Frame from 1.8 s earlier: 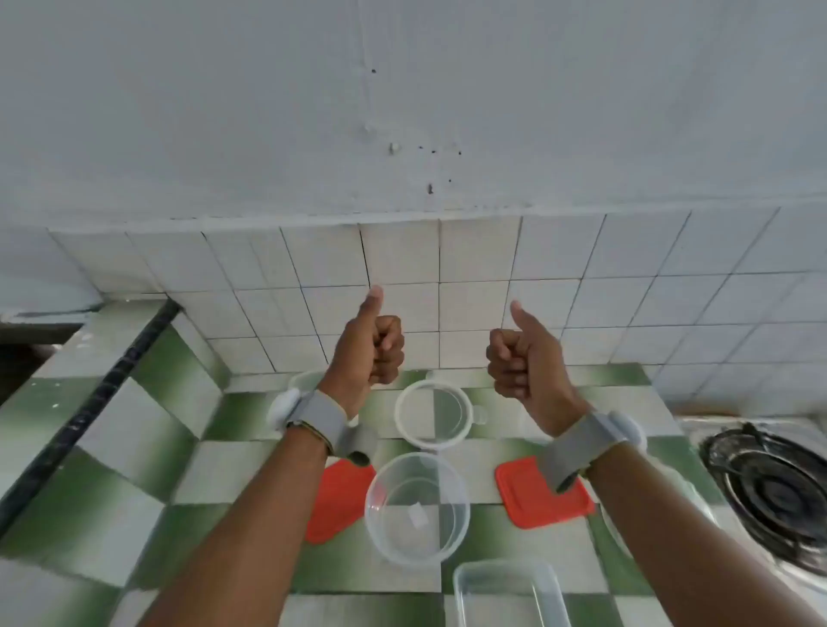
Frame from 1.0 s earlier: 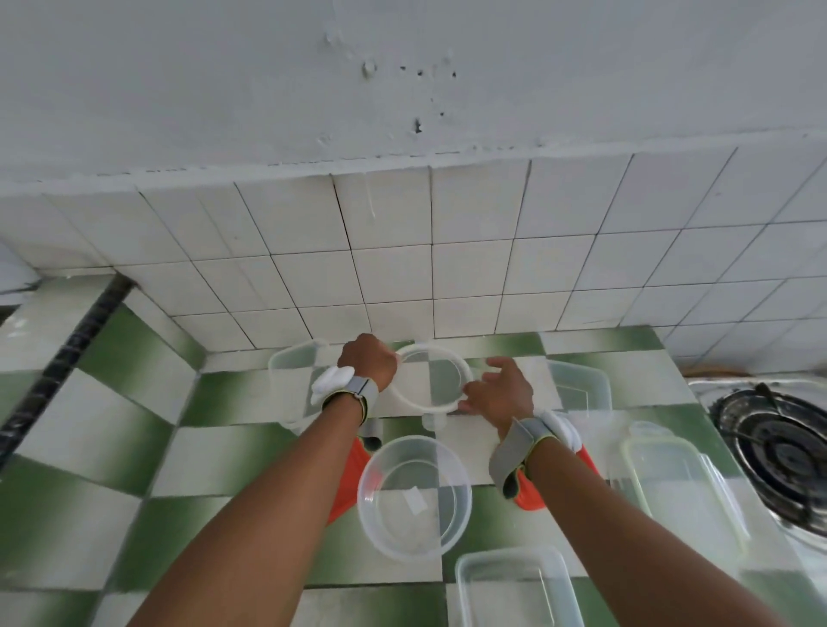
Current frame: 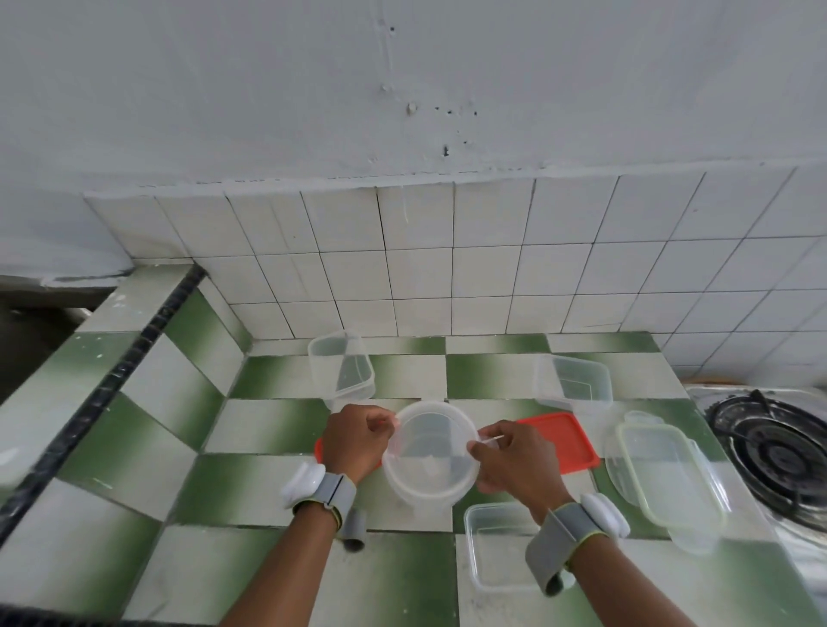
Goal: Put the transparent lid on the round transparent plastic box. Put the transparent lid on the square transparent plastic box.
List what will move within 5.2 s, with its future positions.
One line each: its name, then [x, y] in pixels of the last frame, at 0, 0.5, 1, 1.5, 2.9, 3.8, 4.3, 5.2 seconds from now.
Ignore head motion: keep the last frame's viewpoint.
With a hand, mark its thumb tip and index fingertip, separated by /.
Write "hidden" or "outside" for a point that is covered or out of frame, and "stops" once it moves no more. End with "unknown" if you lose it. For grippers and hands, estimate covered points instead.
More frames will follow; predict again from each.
round transparent lid: [430, 447] [434, 449] [449, 421] [449, 420] [450, 408] [507, 344] stops
round transparent plastic box: [430, 463] [430, 463] [447, 437] [448, 437] [449, 426] [505, 359] stops
rectangular transparent lid with yellowish rim: [667, 476] [667, 476] [667, 476] [667, 476] [667, 476] [667, 476] [660, 464] [662, 436]
rectangular transparent plastic box: [341, 367] [341, 367] [341, 367] [341, 367] [341, 367] [341, 367] [343, 366] [453, 435]
left hand: [393, 424]/[401, 430] [402, 428]/[407, 428] [426, 396]/[409, 358] [446, 477]/[446, 363] [429, 390]/[430, 358] [477, 343]/[472, 327] [325, 369]/[317, 390] [445, 397]/[443, 383]
right hand: [470, 445]/[473, 439] [473, 445]/[477, 433] [468, 425]/[485, 367] [447, 482]/[447, 370] [463, 403]/[460, 362] [604, 415]/[593, 383] [630, 469]/[709, 452] [630, 486]/[695, 403]

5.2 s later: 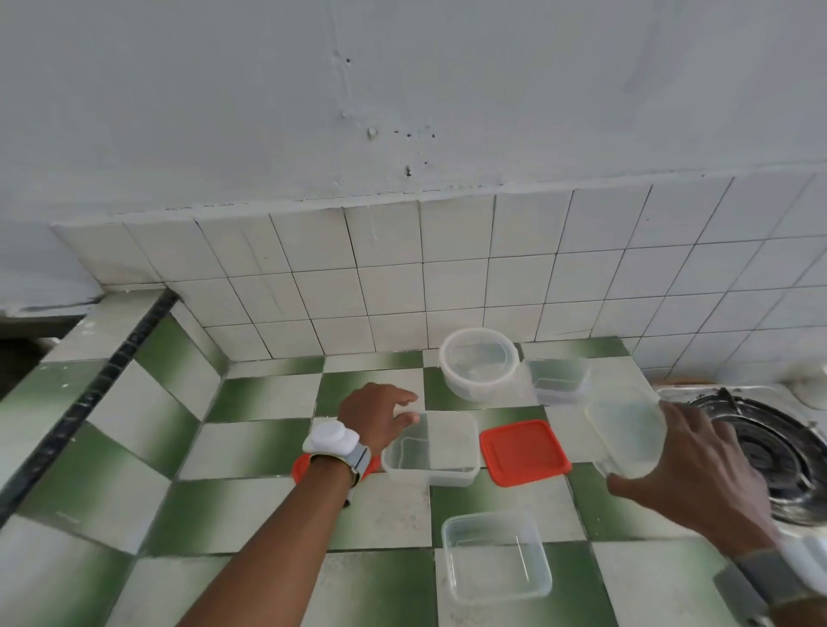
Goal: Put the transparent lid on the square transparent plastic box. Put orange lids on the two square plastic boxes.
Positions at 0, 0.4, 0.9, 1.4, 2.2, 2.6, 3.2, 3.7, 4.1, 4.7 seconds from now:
rectangular transparent lid with yellowish rim: [629, 437] [447, 437] [438, 439] [432, 442] [431, 444] [430, 439] [432, 442] [420, 418] [376, 372] [361, 366]
rectangular transparent plastic box: [430, 447] [421, 453] [435, 458] [433, 461] [431, 459] [431, 454] [432, 454] [421, 431] [376, 383] [361, 380]
left hand: [420, 410]/[418, 396] [399, 386]/[406, 390] [403, 431]/[390, 421] [397, 436]/[390, 424] [425, 490]/[424, 391] [426, 486]/[427, 402] [392, 406]/[411, 401] [423, 406]/[413, 369] [379, 397]/[375, 359] [346, 494]/[316, 423]
right hand: [597, 488]/[656, 403] [469, 494]/[457, 385] [464, 432]/[483, 401] [469, 423]/[471, 421] [435, 491]/[428, 395] [428, 482]/[426, 396] [451, 424]/[451, 398] [433, 403]/[440, 381] [472, 402]/[456, 382] [507, 536]/[512, 508]

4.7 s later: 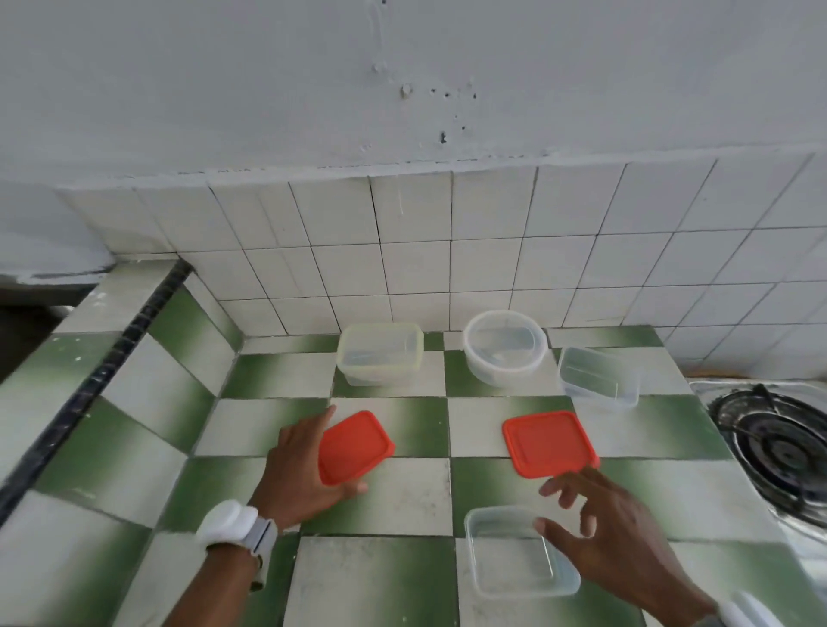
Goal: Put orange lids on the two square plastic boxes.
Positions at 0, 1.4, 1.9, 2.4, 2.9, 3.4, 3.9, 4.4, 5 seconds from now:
square clear plastic box: [519, 551] [447, 460] [445, 460] [442, 459] [372, 436] stops
square clear plastic box: [598, 378] [598, 378] [598, 378] [598, 378] [598, 378] [598, 378] [600, 379] [519, 449] [488, 485]
orange square lid: [349, 449] [447, 446] [446, 446] [442, 445] [372, 421] stops
orange square lid: [549, 443] [549, 443] [549, 443] [549, 443] [549, 443] [549, 443] [551, 447] [481, 464] [491, 473]
left hand: [368, 479]/[337, 404] [430, 483]/[445, 404] [421, 432]/[412, 424] [408, 448]/[403, 444] [340, 429]/[334, 428] [524, 455]/[505, 432] [569, 475]/[543, 413] [501, 508]/[475, 421] [503, 510]/[488, 429]
right hand: [538, 534]/[543, 505] [478, 433]/[477, 417] [475, 429]/[480, 431] [467, 465]/[483, 459] [394, 428]/[408, 430] [590, 398]/[585, 413] [630, 394]/[632, 390] [548, 465]/[535, 462] [532, 472]/[517, 482]

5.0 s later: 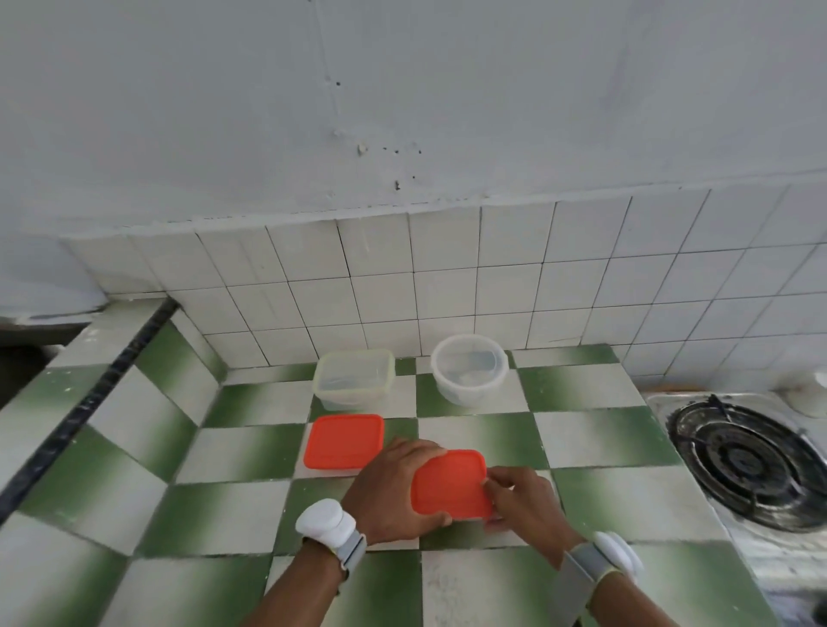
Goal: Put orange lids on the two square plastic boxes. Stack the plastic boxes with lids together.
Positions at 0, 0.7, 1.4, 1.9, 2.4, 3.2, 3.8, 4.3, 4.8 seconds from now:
rectangular transparent lid with yellowish rim: [353, 372] [353, 372] [353, 372] [353, 372] [353, 372] [353, 372] [352, 372] [351, 372] [419, 334]
rectangular transparent plastic box: [354, 387] [354, 387] [354, 387] [354, 387] [354, 387] [354, 387] [354, 387] [353, 389] [418, 351]
square clear plastic box: [344, 455] [344, 455] [344, 455] [344, 455] [338, 455] [330, 455] [335, 370] [347, 368] [420, 334]
square clear plastic box: [451, 498] [451, 499] [464, 494] [463, 492] [362, 448] [334, 438] [336, 353] [347, 351] [421, 316]
orange square lid: [344, 441] [344, 441] [344, 441] [344, 441] [344, 441] [330, 446] [334, 360] [346, 360] [421, 324]
orange square lid: [451, 485] [450, 487] [463, 480] [463, 478] [362, 432] [335, 425] [334, 337] [346, 337] [420, 299]
left hand: [457, 516]/[446, 442] [449, 521]/[432, 443] [423, 457]/[426, 462] [438, 476]/[427, 479] [325, 430]/[321, 431] [303, 418]/[306, 424] [305, 332]/[308, 354] [317, 329]/[316, 349] [398, 299]/[397, 318]
right hand: [488, 481]/[474, 492] [476, 489]/[481, 482] [482, 458]/[491, 469] [482, 468]/[495, 478] [381, 427]/[398, 421] [350, 424]/[378, 427] [354, 328]/[367, 347] [366, 313]/[376, 347] [452, 281]/[440, 306]

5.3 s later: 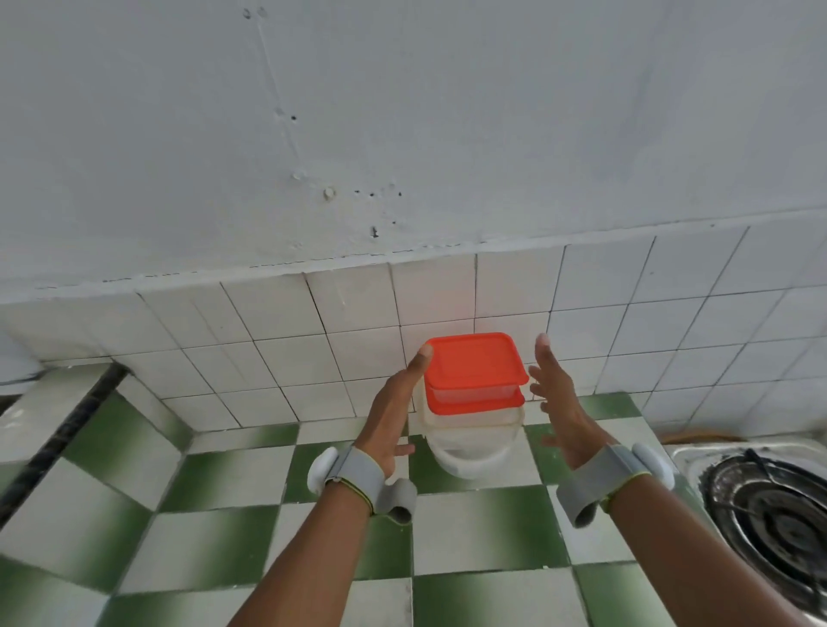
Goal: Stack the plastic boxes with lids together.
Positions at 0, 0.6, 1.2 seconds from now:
round transparent lid: [470, 442] [404, 447] [368, 448]
round transparent plastic box: [470, 456] [406, 461] [370, 463]
rectangular transparent lid with yellowish rim: [472, 411] [396, 419] [353, 420]
rectangular transparent plastic box: [472, 429] [397, 437] [353, 438]
square clear plastic box: [474, 406] [398, 410] [355, 409]
square clear plastic box: [474, 381] [397, 387] [355, 387]
orange square lid: [474, 394] [398, 400] [355, 398]
orange square lid: [474, 361] [396, 366] [354, 366]
left hand: [428, 347]/[424, 364] [364, 364]/[365, 376] [319, 362]/[337, 377]
right hand: [546, 330]/[530, 351] [438, 359]/[385, 388] [397, 368]/[355, 388]

